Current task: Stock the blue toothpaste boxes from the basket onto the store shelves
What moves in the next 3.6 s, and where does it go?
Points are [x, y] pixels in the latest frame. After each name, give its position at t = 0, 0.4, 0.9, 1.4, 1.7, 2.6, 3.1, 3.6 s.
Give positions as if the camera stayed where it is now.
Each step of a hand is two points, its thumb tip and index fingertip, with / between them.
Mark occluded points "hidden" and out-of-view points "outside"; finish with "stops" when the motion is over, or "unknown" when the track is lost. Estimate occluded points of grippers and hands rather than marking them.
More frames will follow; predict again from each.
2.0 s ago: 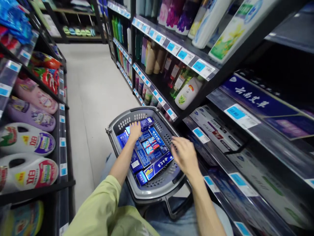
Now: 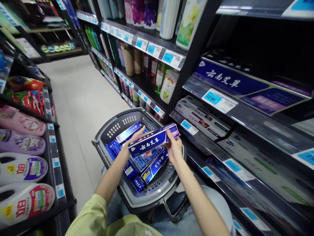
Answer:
blue toothpaste box with purple label: [153, 140] [158, 134] [161, 135] [168, 140] [169, 136] [167, 145] [161, 135] [165, 133]
left hand: [145, 127]/[157, 134] [138, 122]/[153, 125] [146, 127]/[151, 123] [165, 154]/[165, 140] [163, 148]/[163, 136] [159, 151]/[165, 141] [154, 137]/[154, 128] [148, 127]/[153, 130]
right hand: [167, 131]/[167, 131] [174, 128]/[170, 129] [180, 130]/[176, 131] [183, 129]/[172, 130] [176, 128]/[174, 128] [190, 130]/[173, 125] [179, 128]/[185, 122] [186, 128]/[189, 125]

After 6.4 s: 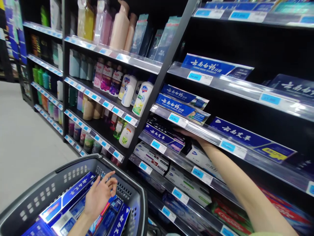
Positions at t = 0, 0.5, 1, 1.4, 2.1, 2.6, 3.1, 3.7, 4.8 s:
blue toothpaste box with yellow label: [119, 222] [119, 222] [119, 222] [119, 222] [133, 210] [151, 176] [137, 168] [144, 166] [138, 169]
left hand: [105, 176]/[114, 171] [105, 175]/[114, 172] [107, 178]/[114, 177] [110, 196]/[111, 190] outside/[123, 214] [123, 192]/[122, 185] [104, 169]/[109, 168] [112, 177]/[116, 169] [105, 171]/[106, 164]

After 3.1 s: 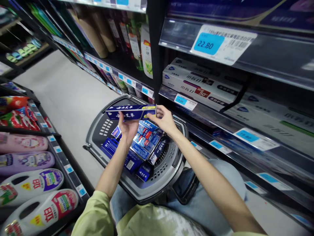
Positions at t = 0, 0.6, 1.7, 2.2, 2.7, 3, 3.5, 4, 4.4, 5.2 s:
blue toothpaste box with yellow label: [132, 113] [131, 117] [126, 119] [120, 122] [117, 123] [116, 123] [117, 123] [120, 120] [118, 122] [120, 119]
left hand: [123, 110]/[130, 108] [135, 116]/[140, 108] [125, 112]/[127, 104] [122, 113]/[126, 105] [130, 119]/[126, 106] [130, 119]/[127, 106] [130, 118]/[128, 108] [128, 119]/[126, 108] [128, 115]/[124, 105] [132, 122]/[125, 105]
right hand: [148, 116]/[151, 110] [159, 108]/[156, 113] [150, 119]/[151, 115] [148, 131]/[139, 120] [152, 131]/[143, 115] [151, 131]/[142, 116] [147, 131]/[141, 116] [154, 111]/[154, 117] [151, 114]/[152, 116] [152, 113]/[154, 116]

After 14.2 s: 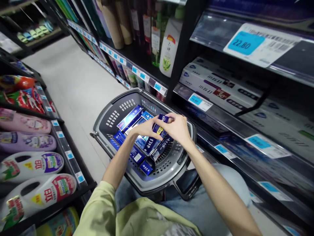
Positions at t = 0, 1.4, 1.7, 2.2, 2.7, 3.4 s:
blue toothpaste box with yellow label: [160, 126] [156, 122] [157, 111] [154, 107] [153, 110] [143, 119]
right hand: [157, 119]/[163, 121] [173, 104]/[175, 113] [181, 102]/[179, 109] [184, 102]/[177, 109] [184, 102]/[177, 110] [154, 124]/[158, 115]

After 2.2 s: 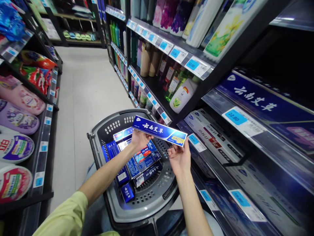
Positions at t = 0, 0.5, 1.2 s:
blue toothpaste box with yellow label: [160, 132] [158, 134] [146, 138]
left hand: [143, 123]/[147, 128] [141, 123]/[147, 126] [136, 124]/[140, 124]
right hand: [187, 137]/[178, 141] [187, 138]/[178, 142] [156, 147]/[159, 140]

